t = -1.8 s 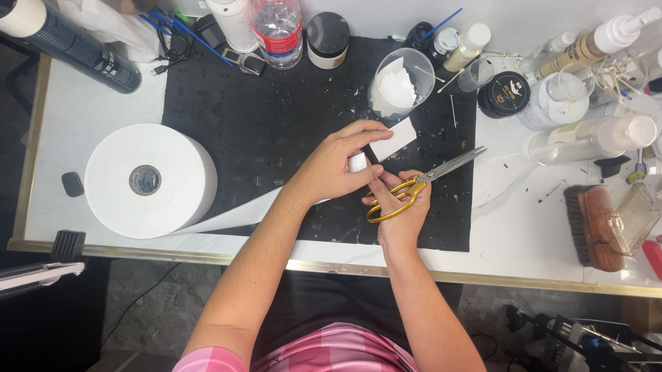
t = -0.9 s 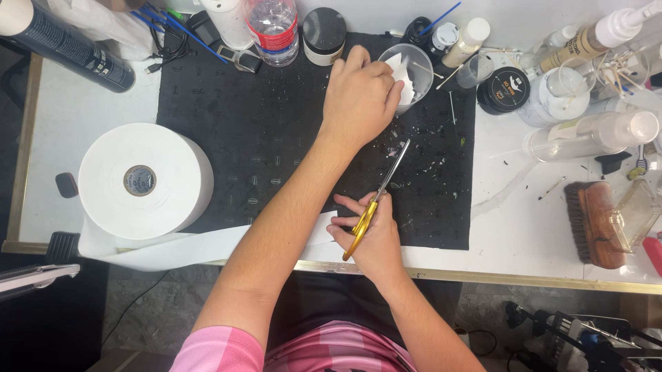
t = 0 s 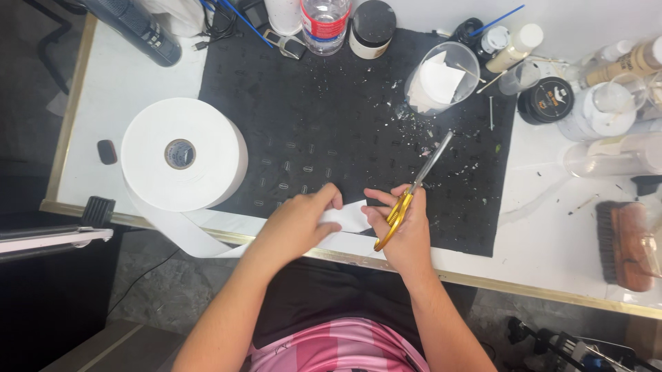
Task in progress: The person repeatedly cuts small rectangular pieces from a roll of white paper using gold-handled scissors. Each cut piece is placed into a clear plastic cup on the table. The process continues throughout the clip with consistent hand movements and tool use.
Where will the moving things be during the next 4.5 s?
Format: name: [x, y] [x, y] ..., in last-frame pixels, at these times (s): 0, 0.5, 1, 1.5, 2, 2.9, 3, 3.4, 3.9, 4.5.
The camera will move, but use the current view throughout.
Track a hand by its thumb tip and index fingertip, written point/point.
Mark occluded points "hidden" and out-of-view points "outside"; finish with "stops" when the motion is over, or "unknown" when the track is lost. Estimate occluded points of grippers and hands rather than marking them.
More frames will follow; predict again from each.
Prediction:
gold-handled scissors: [412, 191] [392, 241] [368, 210] [370, 209] [388, 215] [414, 189] [413, 189] [413, 187] [412, 186] [452, 185]
long white paper strip: [240, 251] [301, 197] [293, 198] [293, 200] [293, 201] [249, 213] [250, 214] [243, 212] [327, 200] [326, 190]
small white paper piece: hidden hidden hidden hidden [368, 147] [458, 78] [456, 78] [452, 82] [442, 79] hidden
left hand: [337, 228]/[334, 203] [344, 176]/[367, 159] [342, 183]/[366, 153] [342, 186]/[367, 155] [344, 186]/[368, 148] [459, 91]/[441, 94] [463, 93]/[438, 98] [455, 98]/[428, 85] [400, 154]/[387, 128] [369, 174]/[380, 165]
right hand: [373, 209]/[394, 194] [411, 252]/[378, 248] [358, 227]/[361, 224] [358, 222]/[366, 231] [373, 235]/[379, 228] [364, 191]/[392, 190] [364, 191]/[392, 191] [362, 190]/[392, 189] [361, 190]/[391, 186] [425, 203]/[436, 181]

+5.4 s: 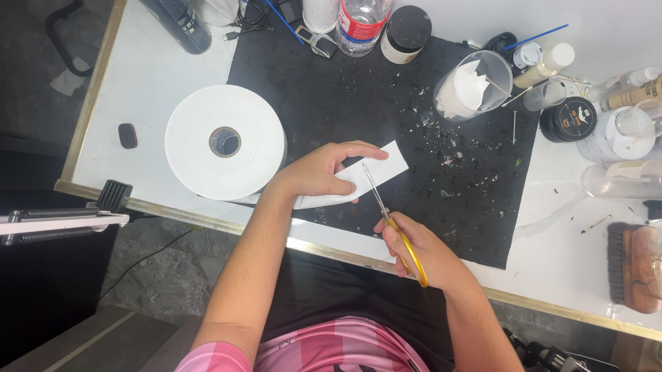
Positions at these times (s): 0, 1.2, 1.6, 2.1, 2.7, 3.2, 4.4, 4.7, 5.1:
gold-handled scissors: [388, 218] [385, 214] [405, 223] [419, 190] [429, 195] [432, 185] [489, 184] [492, 177] [507, 189]
large white paper roll: [225, 143] [225, 143] [225, 143] [225, 143] [225, 143] [225, 143] [203, 124] [202, 126] [168, 133]
long white paper strip: [308, 202] [311, 202] [309, 202] [327, 198] [273, 201] [315, 197] [351, 186] [346, 219] [358, 222]
small white paper piece: hidden [384, 165] [383, 159] [394, 131] [493, 88] [472, 71] hidden hidden hidden
left hand: [351, 191]/[388, 159] [351, 193]/[388, 159] [351, 191]/[387, 153] [385, 152]/[404, 126] [483, 72]/[484, 72] [282, 95]/[314, 91] [196, 113]/[171, 57] [206, 122]/[176, 71] [160, 125]/[99, 107]
right hand: [384, 226]/[378, 233] [371, 225]/[382, 235] [388, 243]/[393, 236] [374, 193]/[399, 189] [385, 195]/[410, 188] [381, 188]/[410, 179] [448, 167]/[472, 168] [450, 164]/[476, 165] [464, 166]/[495, 174]

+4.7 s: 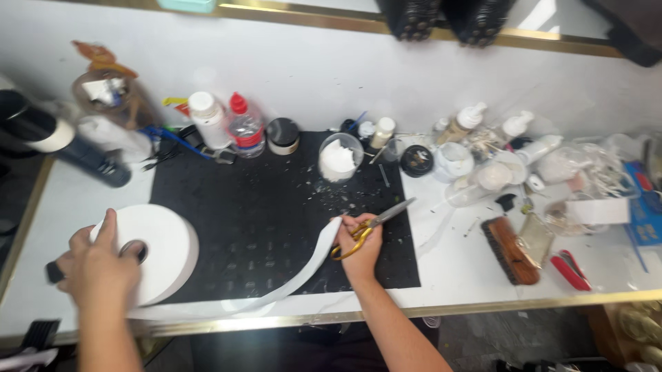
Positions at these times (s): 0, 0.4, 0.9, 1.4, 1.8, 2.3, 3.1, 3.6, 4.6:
gold-handled scissors: [371, 224] [380, 229] [390, 222] [367, 285] [351, 286] [339, 270] [340, 272] [361, 254] [354, 244]
large white paper roll: [136, 253] [105, 266] stops
long white paper strip: [274, 295] [260, 305] [325, 236] [262, 254] [250, 250] [237, 250] [244, 248] [242, 249] [251, 252]
small white paper piece: hidden hidden hidden hidden hidden hidden [331, 227] [330, 221] [322, 205]
left hand: [139, 250]/[111, 218] [97, 261]/[42, 261] [327, 251]/[322, 236] [314, 249]/[333, 228] [314, 251]/[333, 226] [309, 254]/[330, 223] [311, 256]/[330, 221] [310, 254]/[327, 217] [311, 222]/[317, 206]
right hand: [340, 225]/[357, 220] [348, 223]/[369, 222] [357, 228]/[375, 222] [370, 289]/[351, 289] [345, 295]/[343, 295] [330, 275]/[332, 283] [327, 281]/[342, 291] [337, 264]/[345, 260] [324, 255]/[338, 247]

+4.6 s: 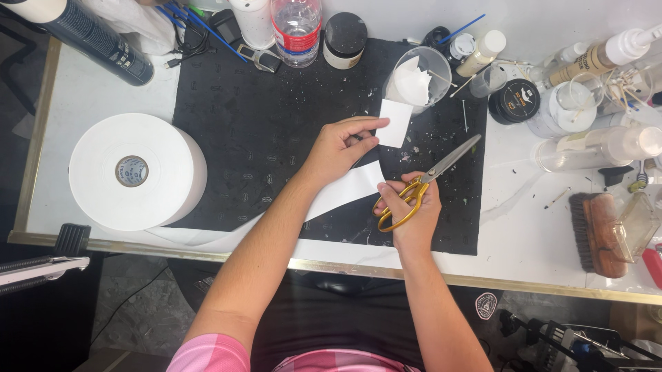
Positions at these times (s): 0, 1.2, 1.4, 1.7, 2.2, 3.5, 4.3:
gold-handled scissors: [424, 180] [400, 195] [419, 200] [416, 194] [360, 187] [411, 153] [395, 234]
long white paper strip: [321, 204] [303, 205] [303, 205] [303, 205] [261, 227] [279, 208] [280, 199]
small white paper piece: [393, 123] [404, 137] [400, 123] [332, 136] [320, 143] [340, 160] [334, 149]
left hand: [374, 143]/[386, 124] [359, 164]/[396, 135] [364, 152]/[391, 123] [342, 127]/[331, 132] [334, 137]/[323, 129] [356, 174]/[353, 162] [343, 158]/[362, 154]
right hand: [383, 186]/[403, 178] [388, 209]/[398, 214] [403, 216]/[409, 211] [394, 207]/[403, 198] [330, 215]/[356, 193] [391, 175]/[402, 159] [388, 245]/[386, 241]

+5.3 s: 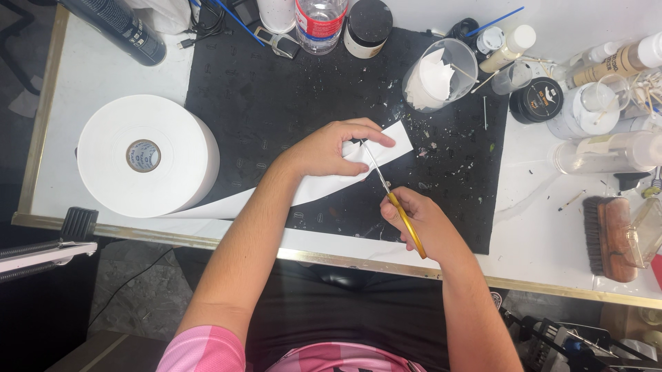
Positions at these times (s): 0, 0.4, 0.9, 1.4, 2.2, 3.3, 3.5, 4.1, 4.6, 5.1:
gold-handled scissors: [390, 193] [392, 193] [426, 185] [424, 170] [425, 168] [409, 156] [399, 146] [385, 169] stops
long white paper strip: [307, 190] [308, 190] [310, 192] [335, 184] [370, 185] [235, 280] [235, 280] [207, 309] [212, 307] [270, 233]
small white paper piece: [352, 148] [350, 147] [351, 148] [381, 97] [466, 66] hidden hidden hidden hidden hidden
small white paper piece: hidden [390, 142] [391, 139] [405, 89] [463, 69] [446, 60] hidden hidden hidden hidden
left hand: [362, 171]/[393, 145] [361, 173]/[392, 144] [366, 173]/[393, 143] [398, 100]/[409, 95] [461, 40]/[473, 32] [342, 186]/[335, 177] [312, 193]/[305, 190] [144, 236]/[84, 237] [149, 228]/[119, 214] [224, 217]/[211, 198]
right hand: [382, 203]/[386, 215] [375, 205]/[387, 213] [390, 192]/[405, 188] [374, 171]/[402, 170] [376, 170]/[406, 168] [379, 168]/[393, 152] [397, 170]/[405, 144] [414, 176]/[417, 150] [406, 184]/[407, 160] [422, 185]/[423, 165]

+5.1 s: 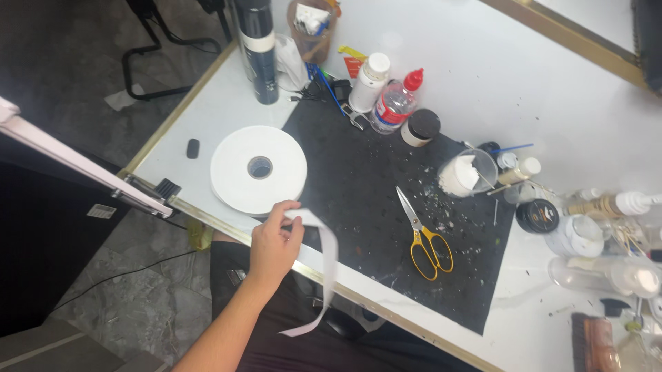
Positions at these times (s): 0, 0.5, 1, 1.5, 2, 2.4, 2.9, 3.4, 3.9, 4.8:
gold-handled scissors: [420, 231] [420, 231] [432, 233] [440, 271] [436, 270] [428, 253] [428, 252] [428, 253] [474, 238] [508, 190]
long white paper strip: [328, 248] [378, 219] [357, 221] [359, 217] [367, 225] [365, 226] stops
small white paper piece: hidden hidden hidden hidden hidden hidden hidden [441, 207] [443, 210] [486, 184]
left hand: [301, 223]/[298, 206] [370, 231]/[380, 209] [395, 210]/[401, 202] [407, 210]/[421, 201] [415, 222]/[437, 206] [412, 226]/[438, 206] [412, 227]/[437, 205] [411, 229]/[439, 204] [411, 231]/[442, 207] [413, 221]/[424, 201]
right hand: [456, 249]/[460, 234] [463, 266]/[467, 253] [432, 259]/[439, 242] [441, 292]/[446, 269] [439, 274]/[422, 277] [425, 252]/[414, 262] [421, 251]/[417, 265] [414, 256]/[418, 267] [444, 230]/[461, 236] [490, 189]/[508, 192]

